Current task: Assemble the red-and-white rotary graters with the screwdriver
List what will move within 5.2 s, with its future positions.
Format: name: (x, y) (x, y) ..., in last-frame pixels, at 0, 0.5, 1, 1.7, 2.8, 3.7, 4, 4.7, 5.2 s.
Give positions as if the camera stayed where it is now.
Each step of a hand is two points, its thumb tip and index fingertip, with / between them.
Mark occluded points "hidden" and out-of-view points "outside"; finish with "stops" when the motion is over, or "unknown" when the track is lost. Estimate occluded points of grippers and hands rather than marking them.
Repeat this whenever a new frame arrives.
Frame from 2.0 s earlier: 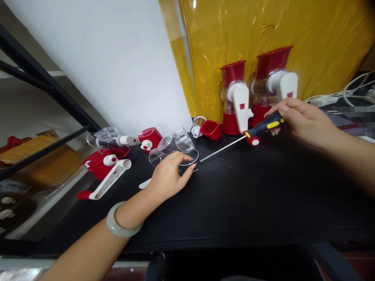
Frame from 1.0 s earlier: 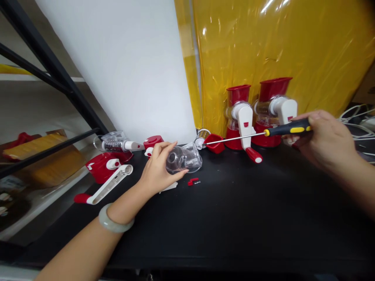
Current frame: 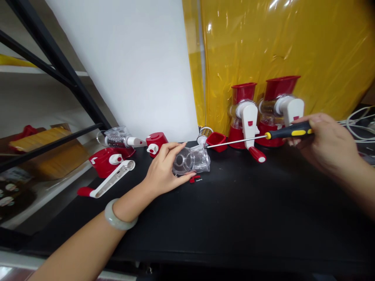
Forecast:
black and yellow screwdriver: (264, 137) (262, 138) (262, 139) (258, 138) (255, 139) (255, 140) (257, 139) (258, 141) (257, 142)
right hand: (304, 118)/(298, 123) (302, 120)/(294, 125) (304, 119)/(291, 134) (299, 127)/(289, 124) (295, 125)/(286, 128) (295, 128)/(289, 122) (301, 122)/(286, 126) (291, 128)/(289, 136) (289, 128)/(284, 139)

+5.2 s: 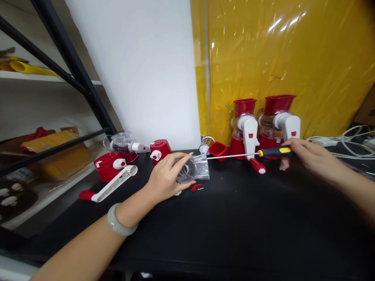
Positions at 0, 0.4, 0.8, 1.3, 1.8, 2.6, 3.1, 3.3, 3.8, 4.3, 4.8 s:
black and yellow screwdriver: (258, 154) (258, 153) (259, 153) (258, 152) (258, 152) (253, 150) (255, 153) (253, 151) stops
clear plastic grater housing: (192, 169) (193, 169) (193, 169) (192, 169) (193, 169) (191, 166) (192, 166) (190, 166) (189, 165) (190, 167) (189, 162)
right hand: (287, 142)/(283, 152) (292, 140)/(283, 144) (294, 138)/(285, 141) (299, 137)/(287, 138) (293, 141)/(291, 135) (281, 147)/(277, 147) (285, 142)/(284, 144) (285, 146)/(282, 139) (277, 153)/(274, 148) (277, 147)/(280, 157) (279, 145)/(282, 158)

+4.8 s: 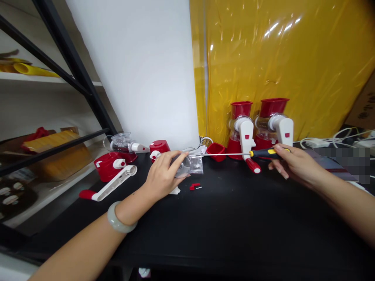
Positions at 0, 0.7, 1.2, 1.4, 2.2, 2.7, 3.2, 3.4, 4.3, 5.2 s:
black and yellow screwdriver: (247, 154) (247, 154) (260, 153) (260, 154) (258, 156) (256, 157) (255, 157) (254, 158) (252, 158) (251, 161)
left hand: (187, 172)/(187, 153) (182, 167)/(186, 155) (191, 172)/(183, 147) (191, 175)/(186, 149) (192, 178)/(188, 151) (192, 178)/(188, 151) (192, 178)/(189, 151) (190, 176)/(188, 150) (190, 174)/(186, 151) (189, 174)/(186, 150)
right hand: (273, 146)/(276, 159) (271, 146)/(276, 160) (291, 141)/(292, 148) (289, 142)/(287, 148) (283, 148)/(283, 144) (281, 149)/(279, 144) (281, 151)/(281, 144) (279, 149)/(274, 149) (276, 150)/(272, 150) (271, 151)/(272, 160)

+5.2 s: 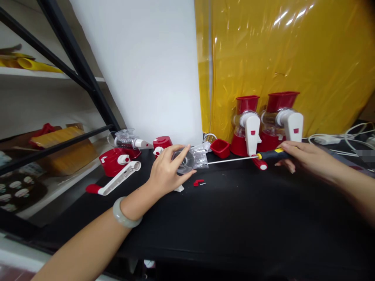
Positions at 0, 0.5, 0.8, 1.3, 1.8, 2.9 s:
clear plastic grater housing: (192, 158) (192, 159) (192, 160) (192, 160) (192, 158) (186, 151)
left hand: (192, 170)/(190, 146) (193, 170)/(191, 146) (193, 170)/(191, 147) (193, 170)/(191, 147) (194, 170)/(189, 148) (183, 155)/(174, 147)
right hand: (278, 146)/(279, 156) (281, 145)/(284, 155) (282, 150)/(278, 143) (282, 151)/(280, 143) (284, 140)/(283, 152) (281, 145)/(284, 149)

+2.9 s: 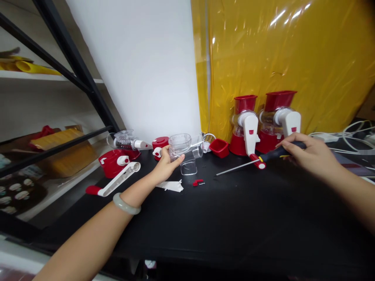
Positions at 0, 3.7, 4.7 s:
black and yellow screwdriver: (261, 159) (306, 181) (306, 181)
clear plastic grater housing: (185, 151) (170, 141) (170, 141)
white crank handle with red grip: (117, 180) (173, 151) (170, 150)
small red plastic latch: (198, 182) hidden (202, 148)
left hand: (182, 155)/(173, 148) (182, 152)/(179, 145) (165, 142)/(173, 140)

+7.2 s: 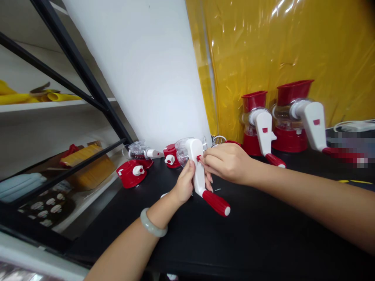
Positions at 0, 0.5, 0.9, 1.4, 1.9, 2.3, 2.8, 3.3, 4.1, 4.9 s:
white crank handle with red grip: (199, 173) (200, 173) (200, 173) (198, 171) (200, 165) (201, 165) (194, 157) (197, 156) hidden (190, 152)
small red plastic latch: (199, 158) (199, 158) (199, 160) (199, 158) (206, 151) (207, 151) (195, 144) (199, 144) hidden (192, 143)
left hand: (192, 159)/(210, 178) (194, 159)/(213, 176) (194, 159)/(206, 168) (208, 167)/(207, 169) (197, 157)/(209, 163) (203, 164)/(204, 162) (197, 159)/(193, 156) (198, 161)/(197, 157) unknown
right hand: (203, 163)/(212, 166) (203, 164)/(209, 165) (202, 165)/(206, 165) (205, 163)/(193, 153) (210, 155)/(209, 148) (211, 154)/(210, 149) (219, 147)/(212, 144) (217, 170)/(217, 170) (207, 149)/(208, 147) (201, 154)/(201, 151)

